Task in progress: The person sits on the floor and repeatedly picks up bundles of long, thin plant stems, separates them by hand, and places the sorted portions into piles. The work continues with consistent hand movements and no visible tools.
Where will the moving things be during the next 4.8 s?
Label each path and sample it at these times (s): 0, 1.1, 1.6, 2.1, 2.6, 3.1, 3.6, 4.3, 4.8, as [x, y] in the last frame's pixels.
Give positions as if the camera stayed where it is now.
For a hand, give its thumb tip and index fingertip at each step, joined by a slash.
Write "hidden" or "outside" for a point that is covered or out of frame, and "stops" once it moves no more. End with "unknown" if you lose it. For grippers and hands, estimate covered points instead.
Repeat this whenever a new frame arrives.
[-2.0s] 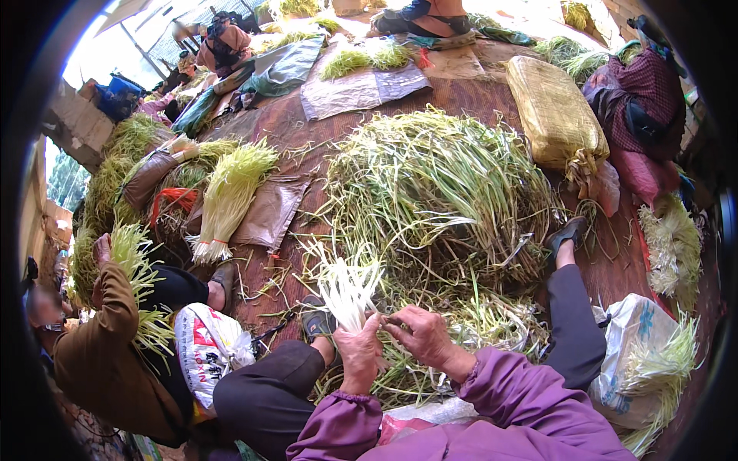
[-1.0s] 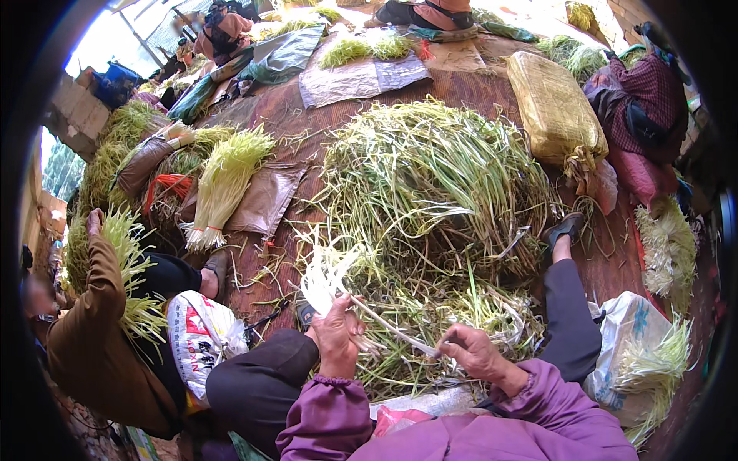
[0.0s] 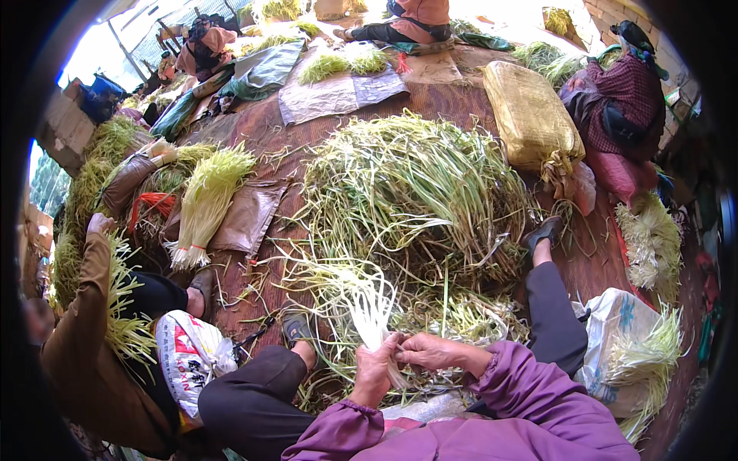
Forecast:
bunch of peeled white stems: [369, 316] [338, 311] [349, 313] [352, 309] [340, 307] [336, 301] [353, 306] [339, 301] [334, 299]
long green leafy stalk: hidden [413, 236] [382, 308] [407, 284] [387, 305] [357, 300] [375, 293] hidden hidden
left hand: [394, 334]/[397, 331] [360, 319]/[367, 321] [380, 324]/[379, 324] [387, 325]/[384, 326] [370, 320]/[366, 317] [367, 320]/[367, 315] [382, 323]/[384, 318] [367, 317]/[362, 310] [361, 315]/[358, 308]
right hand: [394, 354]/[401, 365] [449, 252]/[456, 251] [397, 351]/[403, 344] [394, 330]/[397, 323] [402, 347]/[401, 337] [447, 353]/[445, 341] [387, 305]/[383, 308] [413, 326]/[412, 320] [408, 354]/[402, 336]

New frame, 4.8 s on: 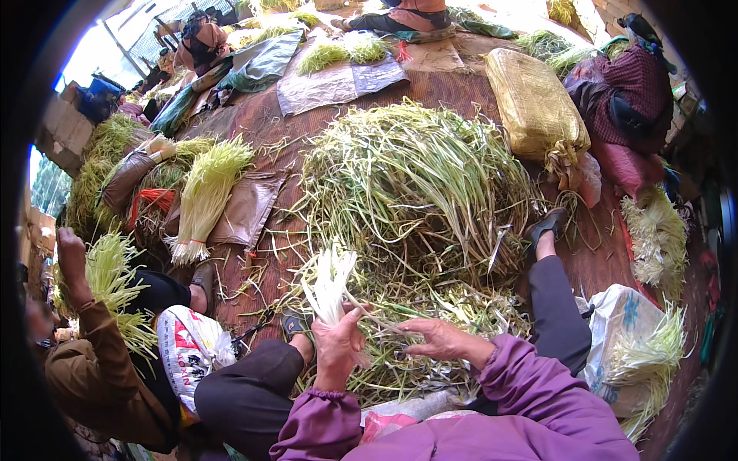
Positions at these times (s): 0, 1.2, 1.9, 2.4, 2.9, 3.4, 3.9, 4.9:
bunch of peeled white stems: [329, 293] [261, 298] [316, 302] [323, 303] [350, 306] [308, 299] [305, 293] [358, 302]
long pale green stalk: hidden hidden hidden [373, 238] [376, 285] [345, 279] hidden hidden
left hand: [356, 310]/[354, 302] [286, 295]/[290, 298] [344, 315]/[347, 316] [353, 314]/[357, 315] [379, 324]/[378, 323] [338, 308]/[339, 305] [332, 301]/[334, 299] [389, 317]/[391, 312]
right hand: [405, 350]/[400, 331] [504, 361]/[506, 357] [396, 315]/[400, 303] [401, 279]/[408, 279] [383, 320]/[381, 328] [484, 303]/[489, 310] [405, 351]/[398, 342] [409, 334]/[403, 344]

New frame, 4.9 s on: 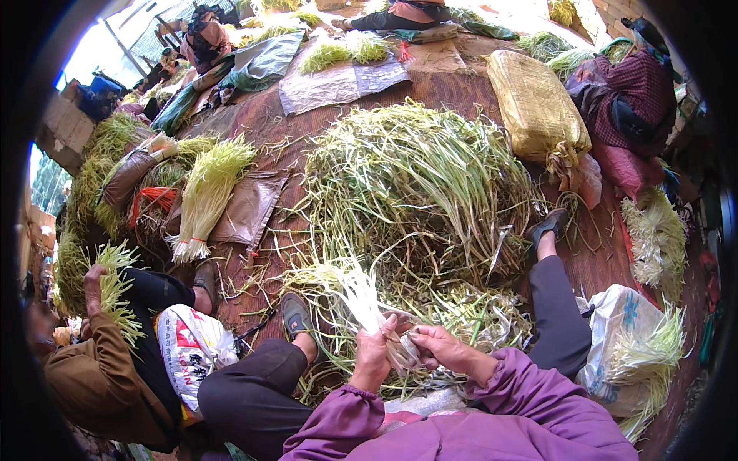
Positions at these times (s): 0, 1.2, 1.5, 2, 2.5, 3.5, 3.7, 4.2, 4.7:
bunch of peeled white stems: [362, 302] [366, 299] [332, 301] [341, 306] [283, 290] [353, 308] [354, 308] [334, 303] [356, 308]
long pale green stalk: hidden hidden hidden hidden hidden [381, 305] [380, 300] [352, 288] [385, 297]
left hand: [393, 316]/[394, 312] [398, 323]/[397, 306] [364, 310]/[367, 310] [380, 319]/[380, 317] [320, 302]/[319, 301] [384, 324]/[383, 321] [386, 328]/[384, 325] [363, 319]/[361, 314] [383, 327]/[380, 308]
right hand: [412, 334]/[406, 344] [438, 366]/[440, 370] [440, 360]/[445, 369] [412, 378]/[408, 379] [412, 325]/[413, 319] [397, 349]/[404, 341] [397, 323]/[396, 328] [442, 360]/[449, 354] [401, 318]/[391, 318]

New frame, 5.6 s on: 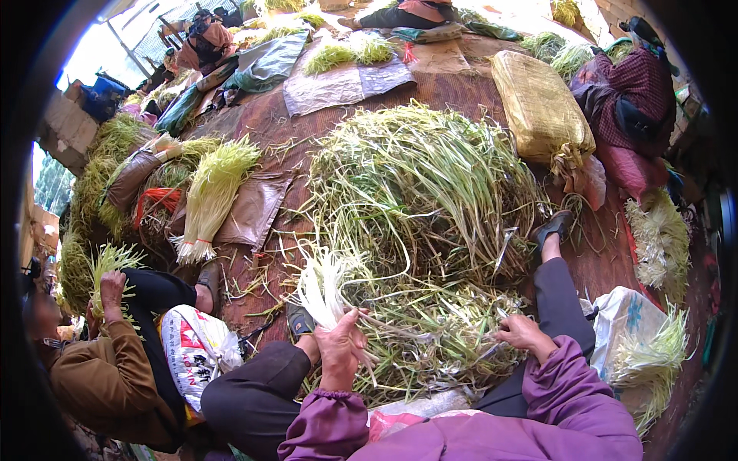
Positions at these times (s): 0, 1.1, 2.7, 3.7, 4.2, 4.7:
bunch of peeled white stems: [324, 295] [378, 308] [341, 305] stops
long pale green stalk: hidden hidden hidden [380, 227] [368, 229] [379, 287]
left hand: [353, 311]/[350, 307] [402, 329]/[403, 324] [370, 319]/[370, 315] [354, 323]/[364, 324] [360, 325]/[368, 327] [369, 325]/[371, 323]
right hand: [492, 336]/[503, 335] [403, 353]/[407, 360] [446, 347]/[449, 319] [420, 241]/[422, 235] [417, 238]/[416, 230] [397, 322]/[404, 314]

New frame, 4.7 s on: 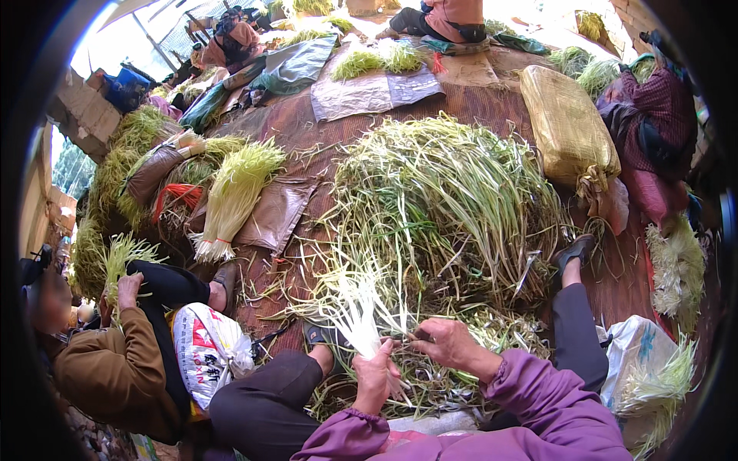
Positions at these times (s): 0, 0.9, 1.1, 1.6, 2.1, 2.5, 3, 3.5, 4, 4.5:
bunch of peeled white stems: [360, 325] [357, 315] [378, 320] [390, 324] [347, 317] [344, 317] [343, 317] [375, 328] [321, 323] [366, 328]
long pale green stalk: [402, 305] [382, 311] [400, 313] [417, 306] hidden hidden hidden hidden hidden hidden
long pale green stalk: hidden hidden hidden hidden hidden hidden hidden hidden [414, 244] [395, 319]
left hand: [389, 343]/[391, 340] [388, 342]/[389, 338] [403, 348]/[407, 346] [416, 352]/[416, 350] [373, 337]/[372, 333] [369, 334]/[369, 330] [374, 337]/[372, 334] [397, 351]/[396, 347] [350, 333]/[352, 337] [398, 349]/[394, 346]
right hand: [417, 342]/[424, 334] [480, 408]/[486, 394] [424, 345]/[420, 337] [420, 345]/[418, 344] [506, 345]/[514, 340] [417, 387]/[425, 389] [472, 380]/[471, 386] [417, 381]/[419, 378] [424, 276]/[424, 277] [416, 391]/[419, 381]

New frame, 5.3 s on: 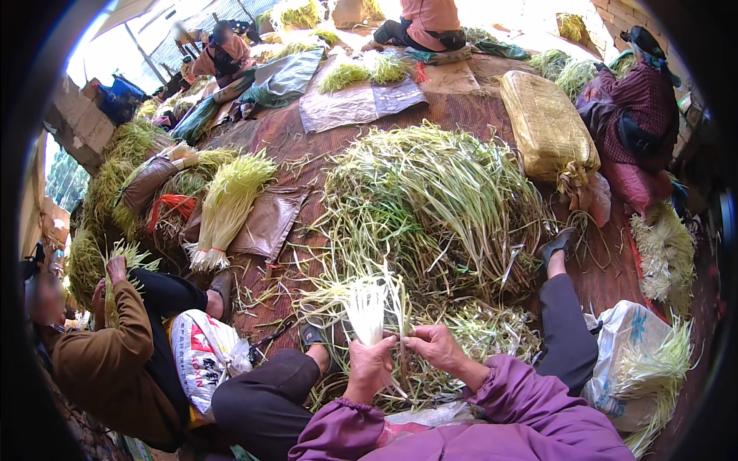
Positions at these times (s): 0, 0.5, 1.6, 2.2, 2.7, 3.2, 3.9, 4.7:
bunch of peeled white stems: [366, 313] [370, 309] [328, 306] [361, 317] [342, 308] [361, 316] [365, 316] [372, 319]
long pale green stalk: hidden hidden hidden hidden [459, 220] [429, 223] [396, 304] [394, 295]
left hand: [396, 335]/[394, 332] [398, 331]/[394, 330] [361, 322]/[362, 319] [383, 334]/[384, 331] [370, 323]/[375, 325] [388, 331]/[390, 332] [399, 333]/[394, 331] [399, 334]/[400, 330]
right hand: [405, 341]/[401, 341] [410, 340]/[406, 340] [423, 367]/[424, 373] [441, 388]/[439, 395] [471, 263]/[476, 265] [458, 272]/[465, 276] [408, 326]/[405, 332] [407, 328]/[398, 327]

